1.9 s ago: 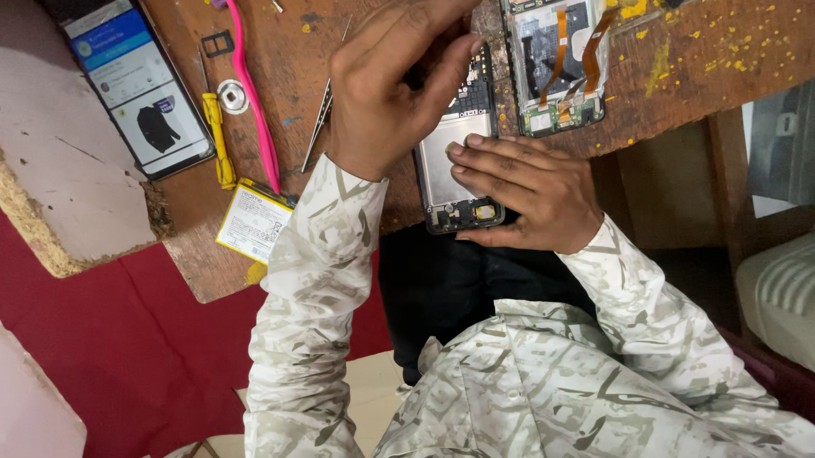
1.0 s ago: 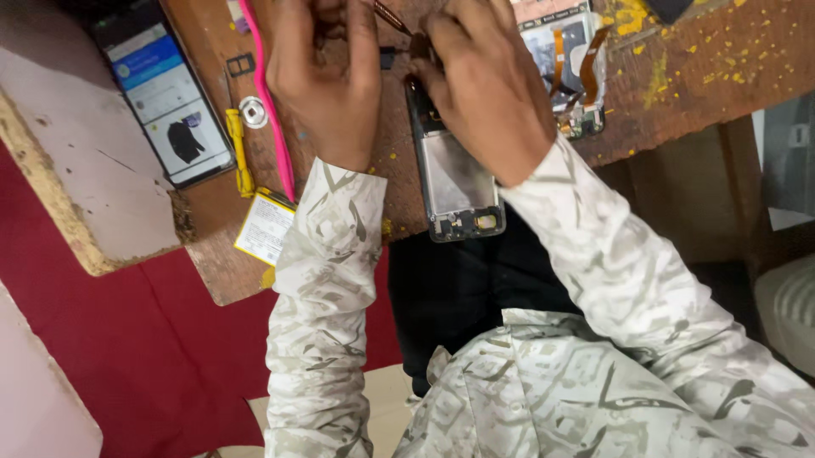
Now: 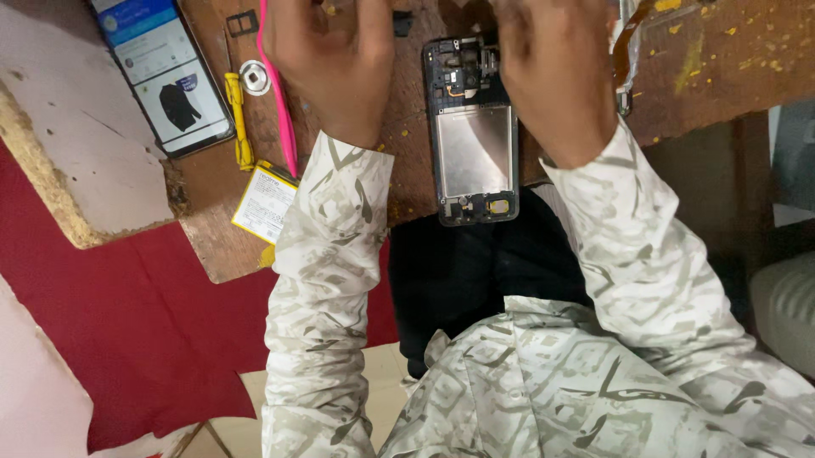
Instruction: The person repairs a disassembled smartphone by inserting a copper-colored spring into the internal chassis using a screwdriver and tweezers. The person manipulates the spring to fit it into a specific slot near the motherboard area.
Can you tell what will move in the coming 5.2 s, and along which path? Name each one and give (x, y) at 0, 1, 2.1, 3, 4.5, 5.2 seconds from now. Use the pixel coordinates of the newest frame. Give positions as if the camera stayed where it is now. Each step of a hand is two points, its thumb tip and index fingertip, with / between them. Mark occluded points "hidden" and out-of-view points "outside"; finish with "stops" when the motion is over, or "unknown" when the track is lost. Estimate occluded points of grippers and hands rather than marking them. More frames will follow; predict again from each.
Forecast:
left hand: outside (504, 6)/outside (510, 19)/outside (510, 40)/outside (517, 37)/outside (518, 35)/outside
right hand: (504, 1)/outside (507, 181)/(508, 153) (507, 174)/(507, 152) stops

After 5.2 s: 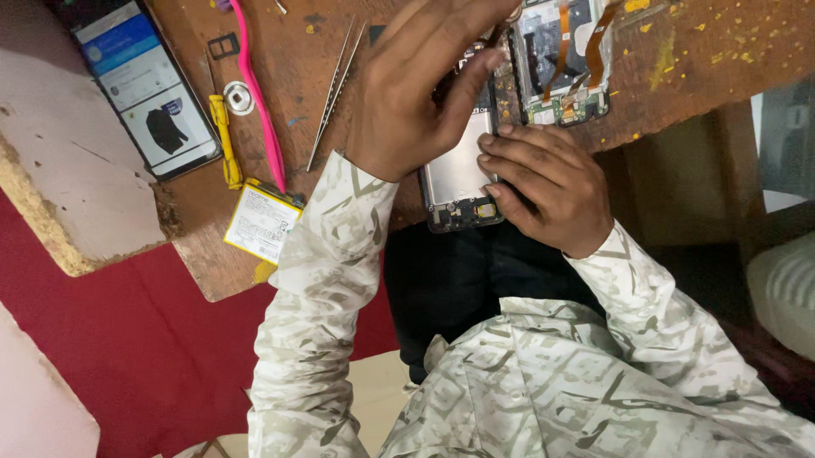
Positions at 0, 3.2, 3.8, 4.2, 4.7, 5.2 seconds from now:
open black smartphone chassis: (458, 142) (458, 142) (458, 142) (445, 154) (473, 260) (511, 362)
slim copper-colored screwdriver: hidden hidden (322, 85) (329, 107) (353, 135) (353, 135)
left hand: (489, 48)/outside outside (344, 124)/(346, 93) (346, 132)/(336, 95) (436, 270)/(423, 226) (474, 345)/(438, 329)

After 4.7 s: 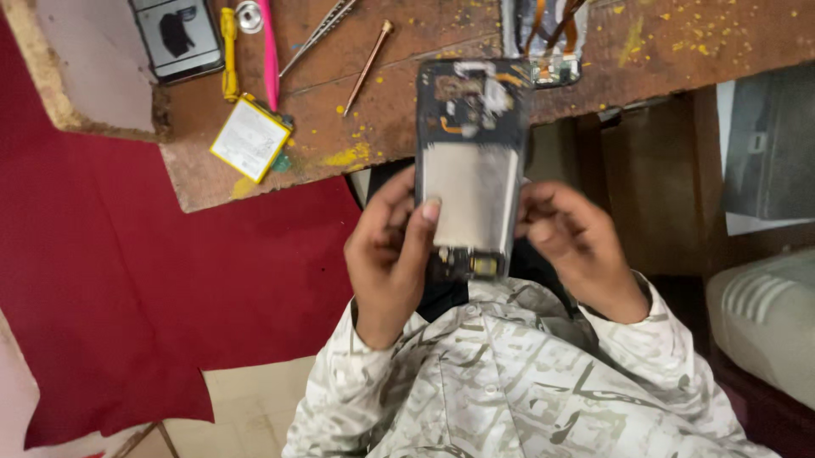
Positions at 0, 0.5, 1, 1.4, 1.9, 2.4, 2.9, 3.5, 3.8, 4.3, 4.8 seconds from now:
open black smartphone chassis: (470, 172) (503, 240) (511, 207) (504, 200) (518, 231) (513, 226) (503, 212) (510, 222) (522, 218) (489, 207) (490, 211)
slim copper-colored screwdriver: (367, 69) (367, 69) (409, 174) (428, 233) (306, 66) (316, 49) (420, 81) (391, 49) (281, 30) (282, 59) hidden
left hand: (430, 208)/(421, 170) (464, 264)/(433, 234) (421, 195)/(403, 171) (441, 210)/(426, 183) (326, 86)/(296, 58) (320, 80)/(303, 71) (438, 161)/(420, 130) (363, 78)/(353, 82) (281, 49)/(265, 41) (474, 217)/(462, 193) (480, 218)/(465, 188)
right hand: (531, 221)/(511, 206) (532, 219)/(507, 193) (537, 185)/(526, 166) (521, 190)/(510, 179) (535, 211)/(518, 196) (530, 214)/(508, 202) (532, 199)/(515, 179) (542, 197)/(526, 180) (542, 196)/(523, 180) (530, 211)/(511, 190) (535, 226)/(518, 199)

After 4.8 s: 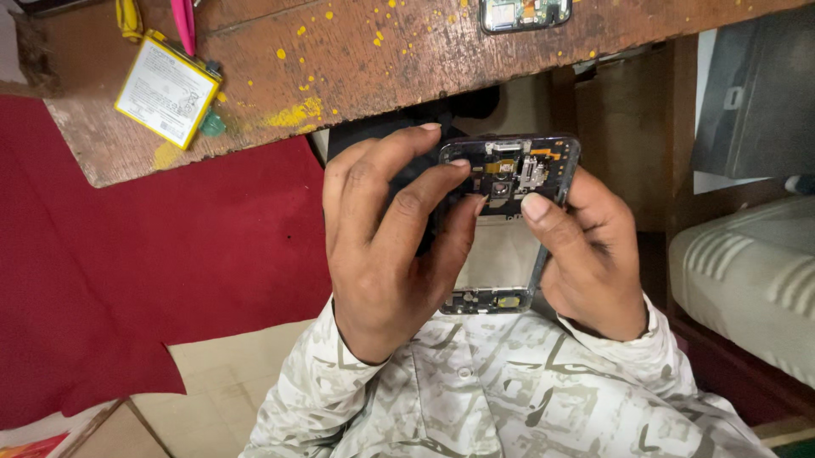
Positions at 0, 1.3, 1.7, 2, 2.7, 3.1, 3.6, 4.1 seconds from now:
open black smartphone chassis: (503, 224) (508, 238) (508, 240) (520, 249) (522, 248) (520, 250) (514, 253) (508, 256)
left hand: (471, 198)/(453, 166) (492, 216)/(489, 180) (484, 215)/(485, 181) (475, 219)/(461, 185) (476, 222)/(467, 187) (487, 227)/(469, 191) (480, 224)/(454, 140) (469, 224)/(459, 159)
right hand: (532, 203)/(512, 171) (510, 224)/(496, 181) (520, 222)/(504, 187) (553, 215)/(522, 194) (565, 219)/(538, 199) (556, 234)/(532, 184) (552, 232)/(526, 184) (544, 235)/(520, 185)

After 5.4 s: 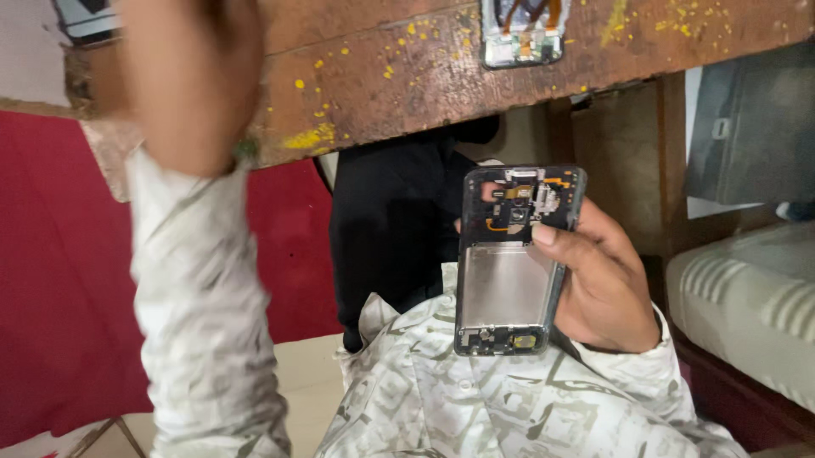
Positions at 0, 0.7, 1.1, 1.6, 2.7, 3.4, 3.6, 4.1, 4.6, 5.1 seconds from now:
open black smartphone chassis: (514, 258) (506, 264) (509, 272) (513, 273) (517, 278) (512, 276) (511, 275) (508, 276) (528, 254) (517, 259)
long metal tweezers: hidden (387, 291) (386, 275) (384, 276) (389, 287) (387, 279) (385, 277) (381, 269) (384, 296) (399, 269)
right hand: (543, 231)/(509, 193) (539, 242)/(502, 204) (545, 257)/(511, 221) (547, 259)/(515, 224) (552, 263)/(520, 237) (544, 257)/(513, 233) (542, 254)/(508, 221) (534, 259)/(501, 228) (539, 265)/(532, 228) (534, 268)/(533, 224)

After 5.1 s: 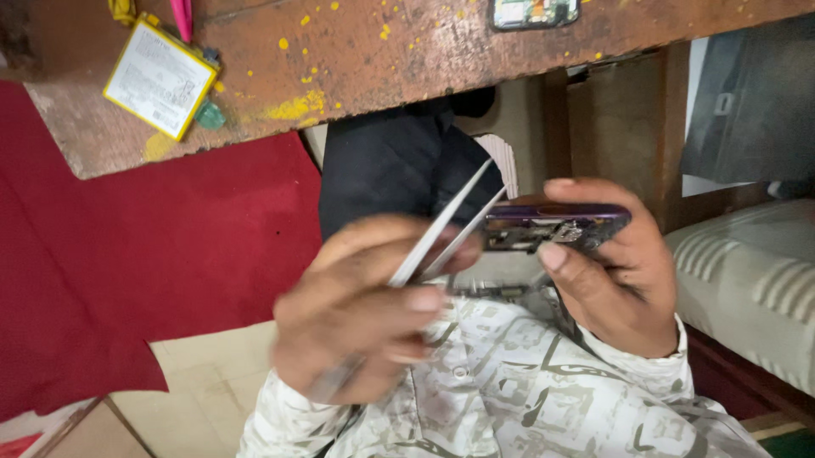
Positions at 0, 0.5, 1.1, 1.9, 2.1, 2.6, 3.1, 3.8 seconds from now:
open black smartphone chassis: (532, 244) (525, 318) (515, 314) (545, 282) stops
long metal tweezers: (414, 270) (430, 263) (439, 246) (415, 294) (416, 291) (409, 275) (411, 290) (431, 309)
left hand: (440, 335)/(436, 285) (458, 277)/(477, 242) (459, 259)/(471, 227) (447, 288)/(440, 251) (448, 281)/(447, 243) (435, 275)/(441, 241) (441, 282)/(443, 244) (472, 310)/(458, 262)
right hand: (551, 254)/(549, 205) (588, 264)/(542, 236) (573, 231)/(547, 235) (623, 201)/(583, 198) (622, 198)/(577, 199) (613, 199)/(566, 201) (615, 202)/(569, 203) (609, 198)/(562, 200)

